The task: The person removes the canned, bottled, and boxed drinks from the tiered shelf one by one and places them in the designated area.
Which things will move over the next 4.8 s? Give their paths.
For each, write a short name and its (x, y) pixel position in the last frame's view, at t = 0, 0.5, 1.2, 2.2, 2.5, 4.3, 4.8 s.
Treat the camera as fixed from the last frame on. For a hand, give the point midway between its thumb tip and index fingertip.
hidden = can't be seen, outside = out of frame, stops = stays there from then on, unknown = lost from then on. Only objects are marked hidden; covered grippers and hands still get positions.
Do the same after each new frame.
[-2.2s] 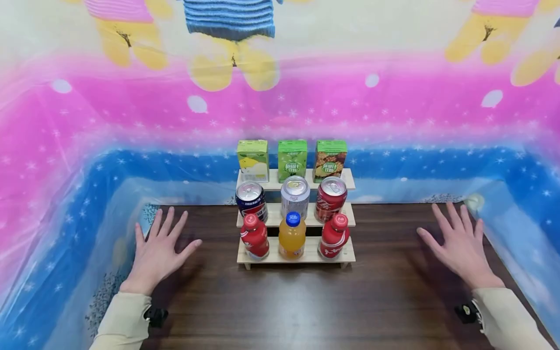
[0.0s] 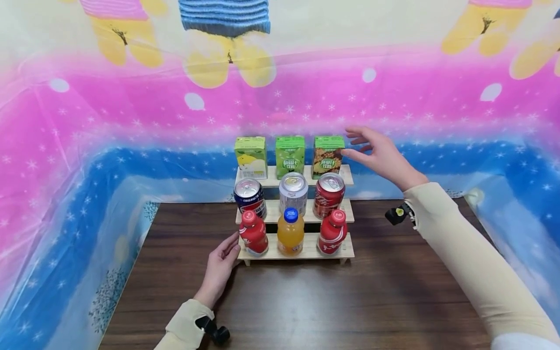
brown and green drink carton: (329, 157) (329, 157) (329, 156) (394, 163) (420, 176) (450, 203) (452, 203)
right hand: (335, 142) (329, 143) (328, 144) (396, 153) (420, 166) (456, 193) (456, 192)

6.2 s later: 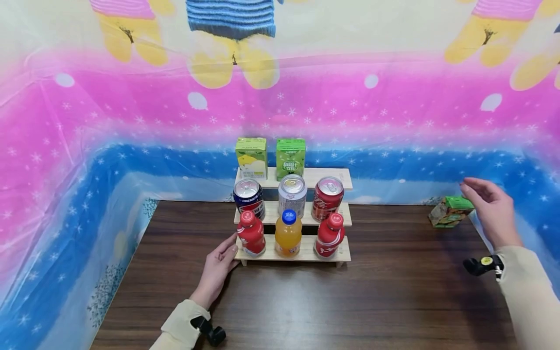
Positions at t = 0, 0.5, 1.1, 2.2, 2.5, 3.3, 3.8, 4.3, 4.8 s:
bright green drink carton: (291, 158) (291, 158) (291, 158) (291, 158) (291, 158) (290, 159) (291, 159) (306, 160) (345, 155)
right hand: (447, 184) (409, 166) (370, 143) (309, 137) (297, 144) (286, 149) (286, 149) (301, 150) (341, 144)

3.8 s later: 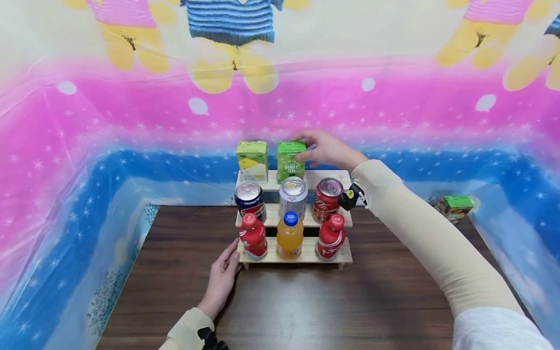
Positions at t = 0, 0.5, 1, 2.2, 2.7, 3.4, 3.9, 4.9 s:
bright green drink carton: (291, 161) (306, 163) (344, 158) (412, 203) (416, 207) (418, 209) (423, 212) (423, 212)
right hand: (286, 152) (301, 152) (340, 146) (405, 194) (408, 200) (411, 200) (414, 199) (400, 173)

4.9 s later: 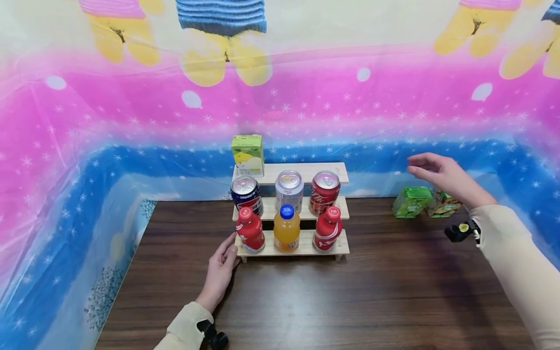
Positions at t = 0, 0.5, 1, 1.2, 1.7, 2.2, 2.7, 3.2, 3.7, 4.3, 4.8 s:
yellow and green drink carton: (248, 156) (248, 156) (248, 156) (248, 156) (248, 156) (248, 156) (248, 156) (248, 156) (248, 156) (257, 155) (288, 142)
right hand: (397, 165) (378, 155) (349, 145) (336, 142) (303, 135) (274, 133) (259, 136) (249, 142) (244, 148) (252, 145) (282, 132)

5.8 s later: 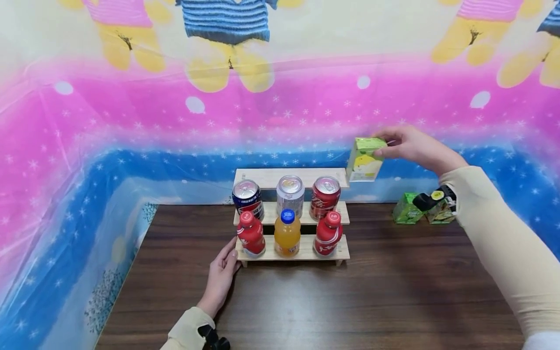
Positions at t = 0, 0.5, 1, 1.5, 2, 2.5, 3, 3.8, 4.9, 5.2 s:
yellow and green drink carton: (366, 159) (380, 182) (376, 198) (376, 206) stops
right hand: (360, 148) (375, 172) (372, 189) (370, 196) (370, 197) (372, 197) (370, 186) (333, 187) (312, 188) (315, 189)

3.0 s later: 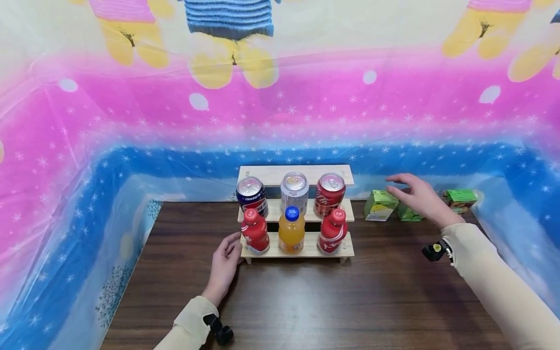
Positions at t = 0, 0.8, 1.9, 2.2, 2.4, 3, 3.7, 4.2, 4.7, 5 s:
red cola can: (330, 194) (330, 194) (330, 194) (330, 194) (330, 194) (334, 194) (336, 194) (341, 195) (361, 199) (389, 202)
right hand: (375, 183) (337, 185) (317, 186) (320, 186) (320, 187) (326, 186) (327, 187) (334, 188) (355, 191) (382, 195)

